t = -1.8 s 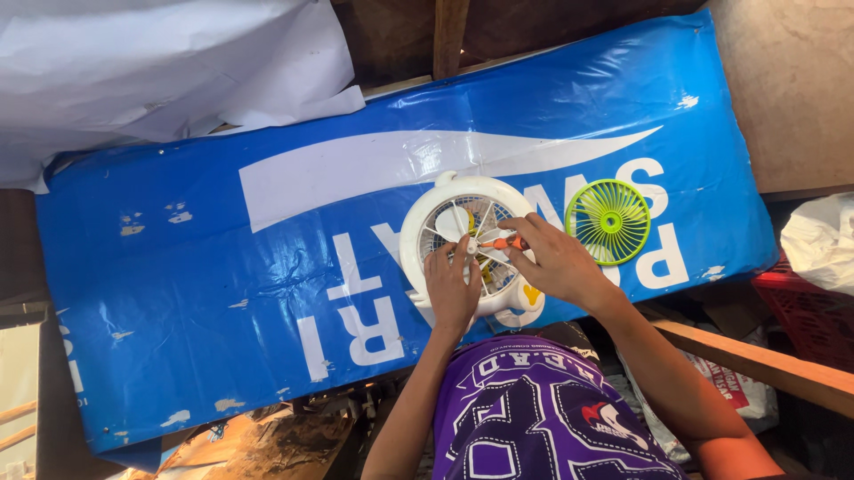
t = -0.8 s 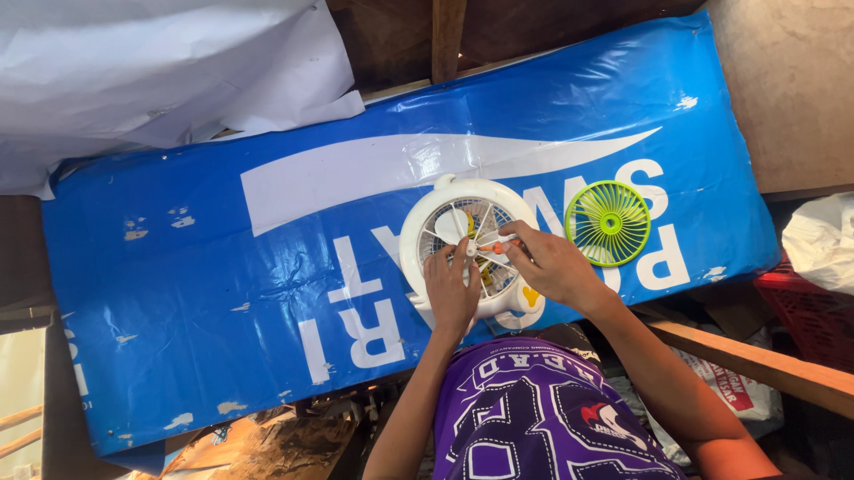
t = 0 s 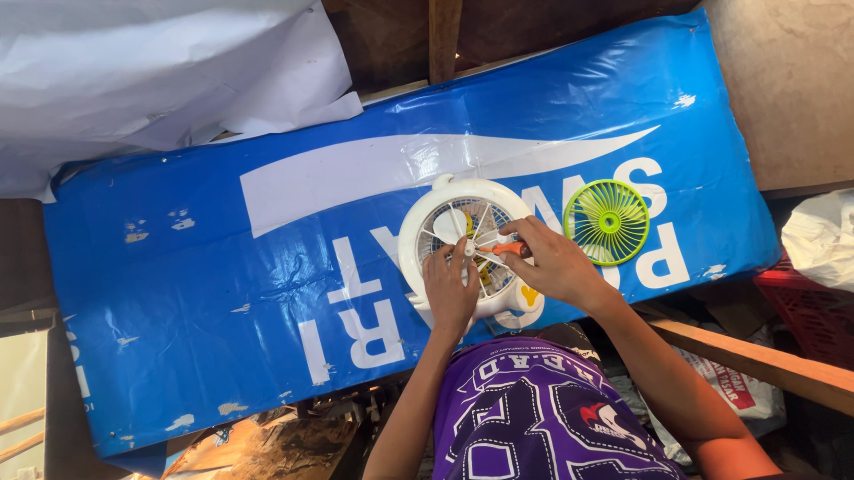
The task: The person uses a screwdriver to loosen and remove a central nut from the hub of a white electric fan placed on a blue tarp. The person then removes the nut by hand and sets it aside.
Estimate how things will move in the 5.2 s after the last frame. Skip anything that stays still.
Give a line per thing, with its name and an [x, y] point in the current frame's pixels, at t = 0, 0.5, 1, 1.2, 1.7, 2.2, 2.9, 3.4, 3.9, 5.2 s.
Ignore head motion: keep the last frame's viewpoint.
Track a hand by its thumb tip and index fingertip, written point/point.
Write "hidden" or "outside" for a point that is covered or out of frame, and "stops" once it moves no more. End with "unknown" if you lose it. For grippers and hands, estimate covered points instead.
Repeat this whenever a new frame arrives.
orange-handled screwdriver: [502, 248] [501, 247] [498, 248] [500, 249] [499, 249] [498, 248] [499, 248] [498, 246] [502, 248] [572, 225]
right hand: [501, 258]/[504, 235] [498, 256]/[501, 229] [500, 251]/[506, 234] [499, 258]/[501, 233] [500, 255]/[503, 237] [501, 249]/[505, 239] [502, 251]/[504, 232] [500, 249]/[504, 234] [507, 257]/[503, 232] [586, 236]/[581, 226]

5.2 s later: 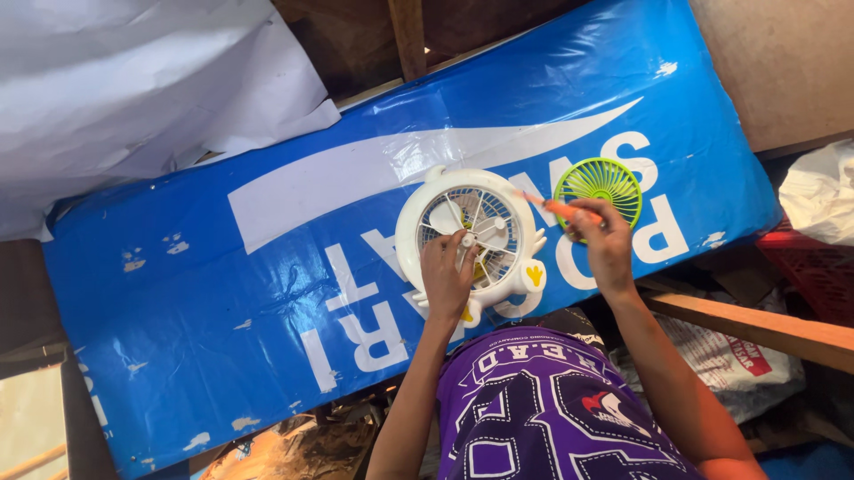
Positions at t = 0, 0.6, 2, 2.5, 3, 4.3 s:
orange-handled screwdriver: [560, 208] [560, 228] [550, 226] stops
small white plastic hub nut: [468, 240] [540, 253] [577, 291] [562, 287] [535, 281] [521, 279]
left hand: [477, 250]/[465, 232] [545, 267]/[536, 242] [576, 313]/[573, 271] [561, 307]/[558, 267] [534, 298]/[531, 264] [521, 289]/[523, 273]
right hand: [578, 217]/[573, 207] [555, 243]/[570, 237] [593, 307]/[591, 282] [576, 299]/[567, 275] [549, 285]/[541, 271] [540, 289]/[532, 273]

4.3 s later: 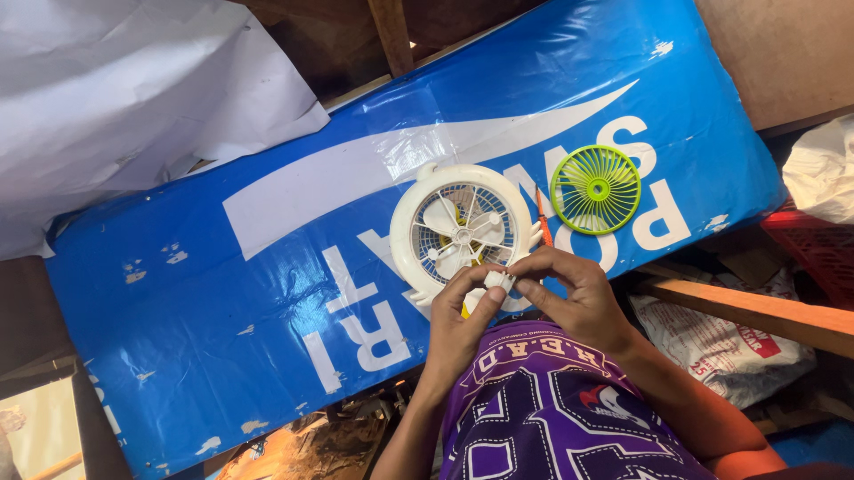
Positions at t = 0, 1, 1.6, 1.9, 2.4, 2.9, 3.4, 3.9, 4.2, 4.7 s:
small white plastic hub nut: [498, 281] [485, 276] [394, 247] [340, 203] [320, 186] stops
white electric fan: [462, 235] [462, 235] [462, 235] [462, 235] [462, 235] [462, 235] [453, 240] [431, 247] [414, 249] [433, 232]
left hand: [501, 290]/[504, 273] [492, 284]/[486, 262] [408, 251]/[391, 237] [350, 205]/[336, 199] [327, 192]/[315, 181] [346, 203]/[313, 189] [460, 256]/[448, 237] [487, 254]/[449, 233] [460, 275]/[410, 236] [407, 289]/[391, 243]
right hand: [522, 289]/[513, 273] [510, 290]/[496, 266] [428, 249]/[418, 230] [433, 244]/[425, 226] [504, 238]/[495, 225] [523, 235]/[517, 222] [520, 232]/[520, 221] [507, 265]/[490, 243] [478, 275]/[450, 252] [514, 221]/[496, 226]

